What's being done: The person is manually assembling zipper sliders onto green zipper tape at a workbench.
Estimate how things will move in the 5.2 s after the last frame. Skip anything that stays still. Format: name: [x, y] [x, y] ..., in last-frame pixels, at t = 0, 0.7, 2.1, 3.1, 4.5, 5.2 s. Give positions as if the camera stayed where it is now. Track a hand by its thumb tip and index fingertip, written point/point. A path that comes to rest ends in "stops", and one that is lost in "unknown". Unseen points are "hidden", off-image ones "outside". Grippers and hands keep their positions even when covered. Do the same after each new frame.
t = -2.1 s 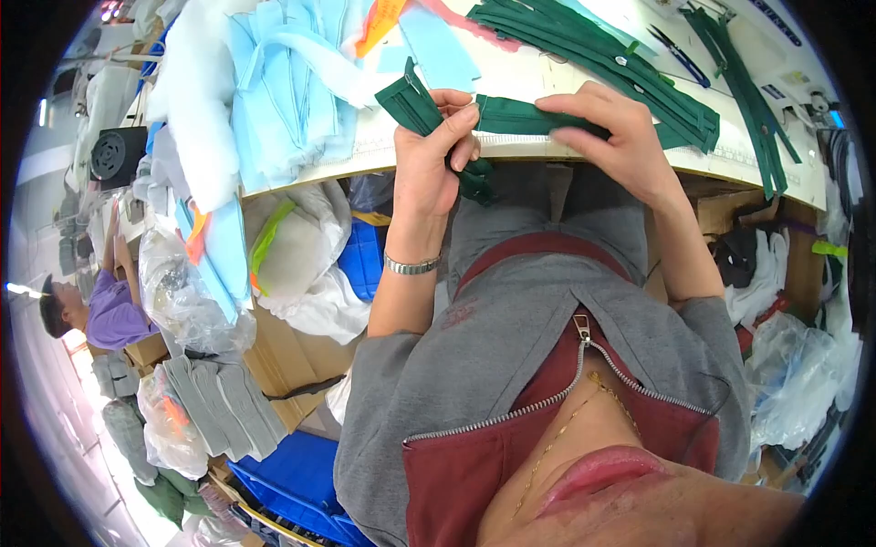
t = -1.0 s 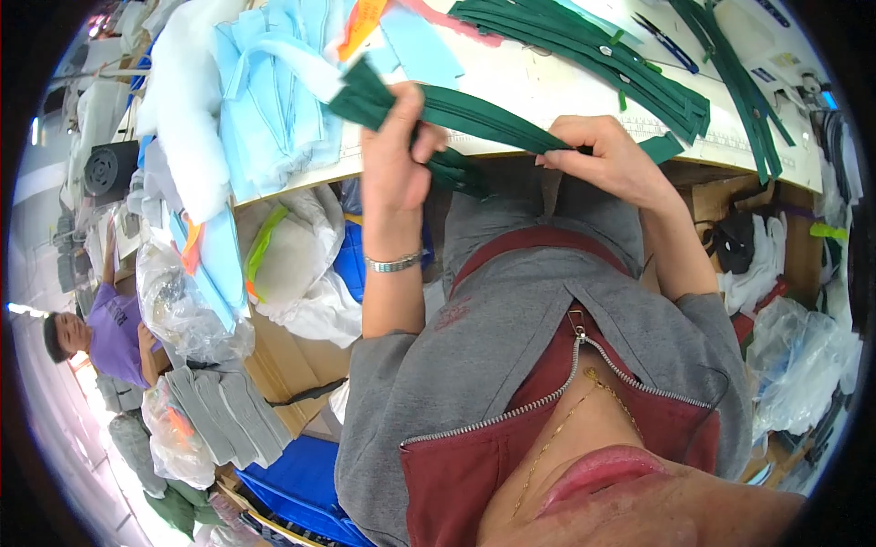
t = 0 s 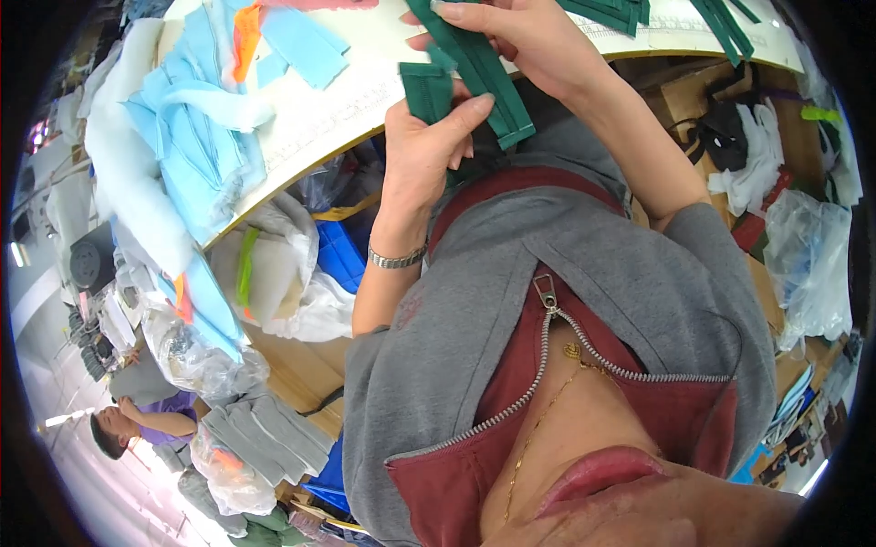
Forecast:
bunch of green zippers: [435, 109] [360, 115] [385, 112] [355, 117] [373, 100] [418, 113]
green zipper: [458, 41] [359, 53] [461, 64] outside hidden hidden
green zipper: hidden hidden hidden hidden [499, 104] [506, 123]
left hand: [491, 106]/[485, 100] [396, 79]/[392, 80] [423, 96]/[432, 85] [347, 89]/[379, 59] [417, 77]/[383, 52] [451, 91]/[456, 93]
right hand: [445, 0]/outside [500, 48]/[479, 39] [475, 95]/[459, 88] outside [495, 120]/[491, 91] [490, 99]/[488, 102]

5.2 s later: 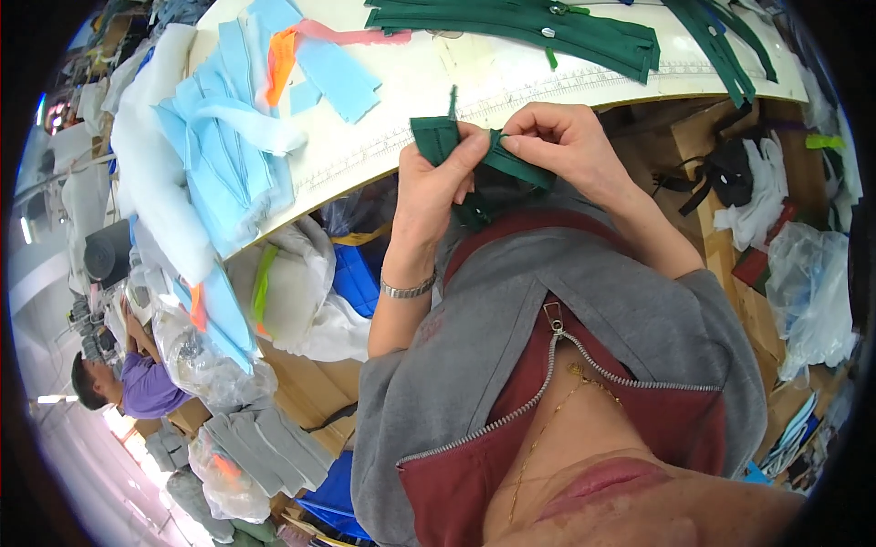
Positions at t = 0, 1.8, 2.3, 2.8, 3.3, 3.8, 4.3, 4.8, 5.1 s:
bunch of green zippers: [443, 153] [438, 158] [448, 152] [446, 156] [446, 152] [431, 159] [430, 159] [409, 158] [410, 157]
green zipper: [524, 167] [518, 141] [515, 140] [516, 152] [517, 158] [655, 90] hidden hidden hidden
left hand: [475, 134]/[479, 136] [483, 154]/[469, 141] [488, 150]/[479, 144] [486, 166]/[476, 153] [481, 165]/[471, 152] [463, 144]/[470, 131] [453, 139]/[467, 129] [418, 130]/[429, 112] [414, 125]/[421, 99]
right hand: [511, 144]/[508, 146] [534, 145]/[522, 128] [522, 146]/[519, 137] [526, 154]/[519, 149] [524, 169]/[507, 156] [682, 104]/[669, 91] outside [509, 27]/[506, 15] [502, 29]/[498, 23]

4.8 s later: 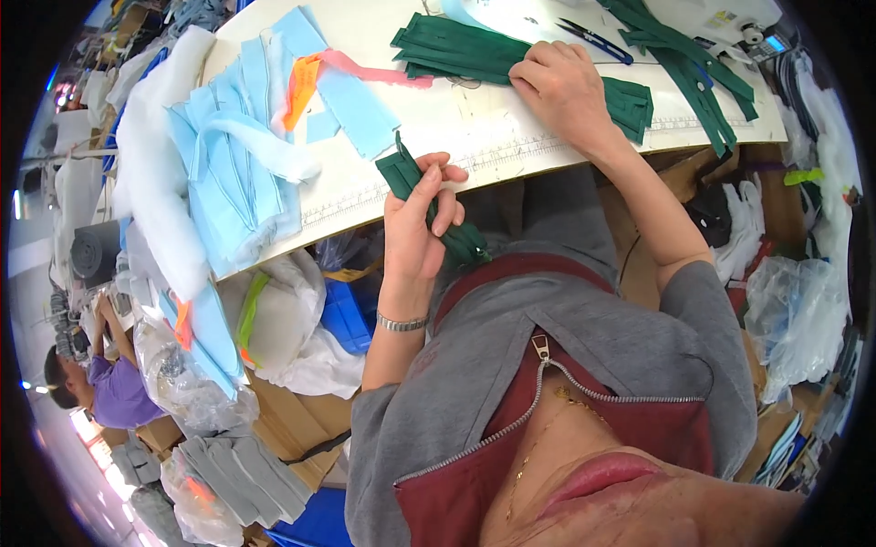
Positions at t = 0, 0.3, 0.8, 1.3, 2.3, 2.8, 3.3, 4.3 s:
bunch of green zippers: [422, 198] [424, 197] [414, 193] [431, 193] [465, 199] [454, 202] [450, 203] [424, 206]
green zipper: hidden hidden [519, 119] [525, 198] [524, 211] [515, 198] [517, 194] [701, 91]
left hand: [434, 172]/[444, 156] [431, 167]/[438, 142] [417, 158]/[412, 133] [460, 176]/[460, 166] [487, 195]/[498, 193] [484, 189]/[494, 181] [491, 204]/[489, 190] [425, 187]/[438, 146]
right hand: [521, 80]/[520, 70] [514, 82]/[512, 76] [544, 117]/[539, 110] [546, 209]/[535, 186] [529, 213]/[518, 207] [542, 213]/[526, 200] [543, 215]/[528, 204] [710, 54]/[711, 36]

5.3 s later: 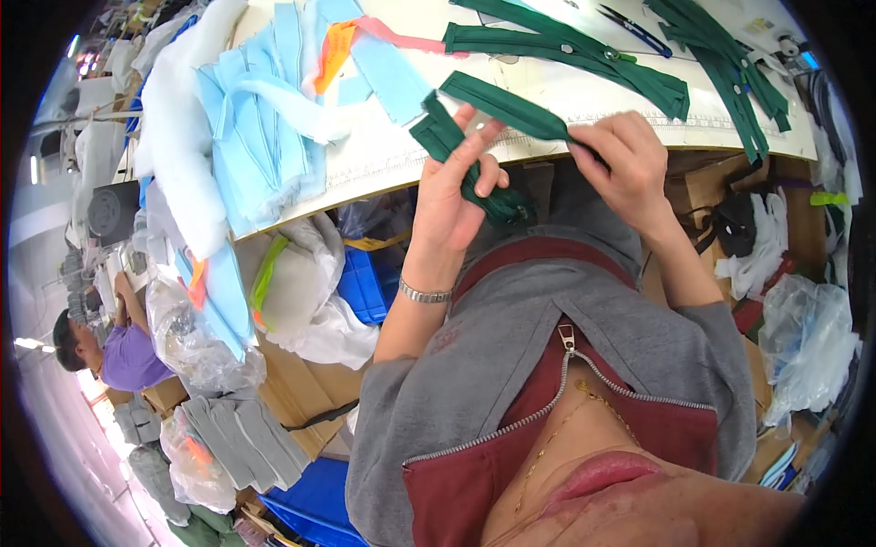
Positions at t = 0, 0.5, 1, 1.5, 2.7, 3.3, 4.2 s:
bunch of green zippers: [458, 161] [450, 159] [478, 171] [475, 168] [440, 163] [429, 164] [510, 197]
green zipper: [547, 126] [549, 181] [562, 198] [567, 188] [564, 178] [582, 117] [550, 105]
left hand: [473, 139]/[477, 107] [481, 143]/[490, 129] [520, 166]/[522, 161] [512, 165]/[512, 154] [477, 152]/[474, 138] [458, 149]/[463, 139] [555, 205]/[551, 192]
right hand: [580, 144]/[582, 134] [587, 203]/[589, 178] [560, 187]/[554, 186] [554, 191]/[553, 165] [585, 192]/[564, 179] [603, 149]/[578, 136] [588, 178]/[576, 164]

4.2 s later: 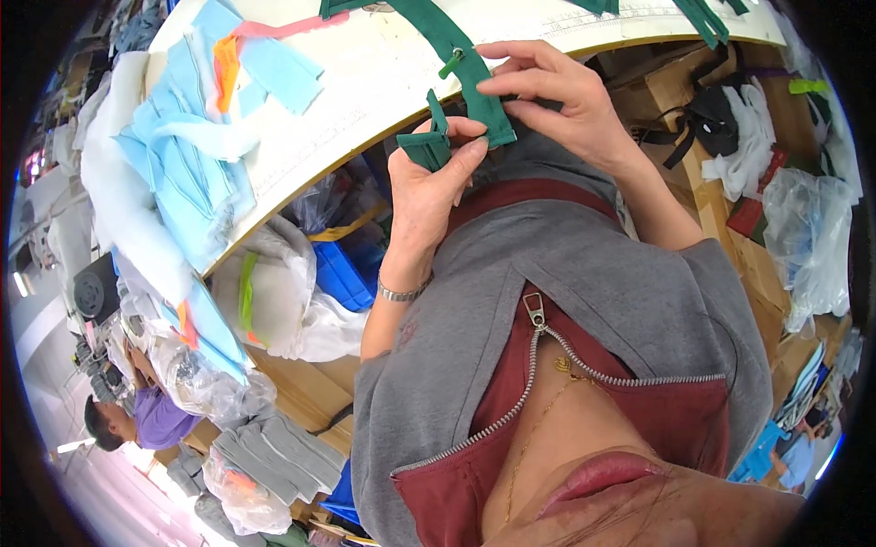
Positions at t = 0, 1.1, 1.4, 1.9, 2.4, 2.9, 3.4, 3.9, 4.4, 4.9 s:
bunch of green zippers: [431, 150] [419, 140] [424, 142] [411, 142] [381, 145] [369, 128] [381, 114] [380, 124] [381, 127] [384, 130]
green zipper: [445, 38] [470, 76] [467, 78] [465, 76] [453, 61] [451, 60] [447, 37] [453, 31] stops
dark blue thread snips: outside outside outside outside outside outside [471, 59] [439, 63] [440, 68] [438, 72]
left hand: [484, 144]/[477, 130] [452, 129]/[466, 130] [448, 131]/[468, 136] [446, 128]/[458, 125] [406, 122]/[403, 103] [405, 104]/[405, 93] [425, 82]/[421, 72] [428, 94]/[418, 82] [426, 98]/[417, 87] [423, 99]/[415, 88]
right hand: [515, 103]/[493, 92] [493, 141]/[490, 137] [494, 144]/[492, 142] [491, 133]/[485, 125] [480, 102]/[476, 93] outside [476, 87]/[469, 52] [463, 85]/[464, 63] stops

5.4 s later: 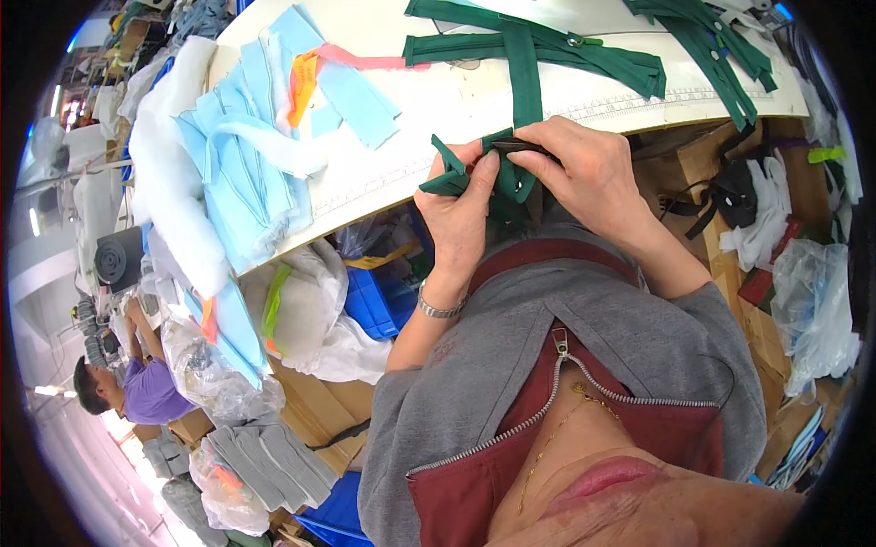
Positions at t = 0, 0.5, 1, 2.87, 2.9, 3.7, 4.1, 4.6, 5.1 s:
bunch of green zippers: [449, 179] [465, 181] [445, 178] [428, 168] [431, 167] [429, 165] [433, 167] [437, 173] [433, 175]
green zipper: [527, 104] [543, 102] [547, 100] [526, 175] [524, 173] [523, 152] [599, 125] [605, 120] [624, 121]
dark blue thread snips: [523, 146] [525, 145] [518, 144] [537, 140] [539, 144] [541, 135] [519, 153] [515, 149] [554, 137]
left hand: [491, 159]/[485, 147] [488, 163]/[482, 147] [487, 158]/[477, 141] [478, 146]/[472, 131] [475, 144]/[469, 128] [484, 148]/[466, 130] [488, 150]/[466, 135] [484, 153]/[471, 145] [484, 156]/[474, 142]
right hand: [522, 157]/[529, 140] [517, 155]/[527, 140] [516, 155]/[521, 139] [515, 149]/[513, 120] [516, 147]/[515, 117] [537, 149]/[537, 98] [513, 161]/[527, 140] [508, 154]/[522, 139] [520, 155]/[529, 132]

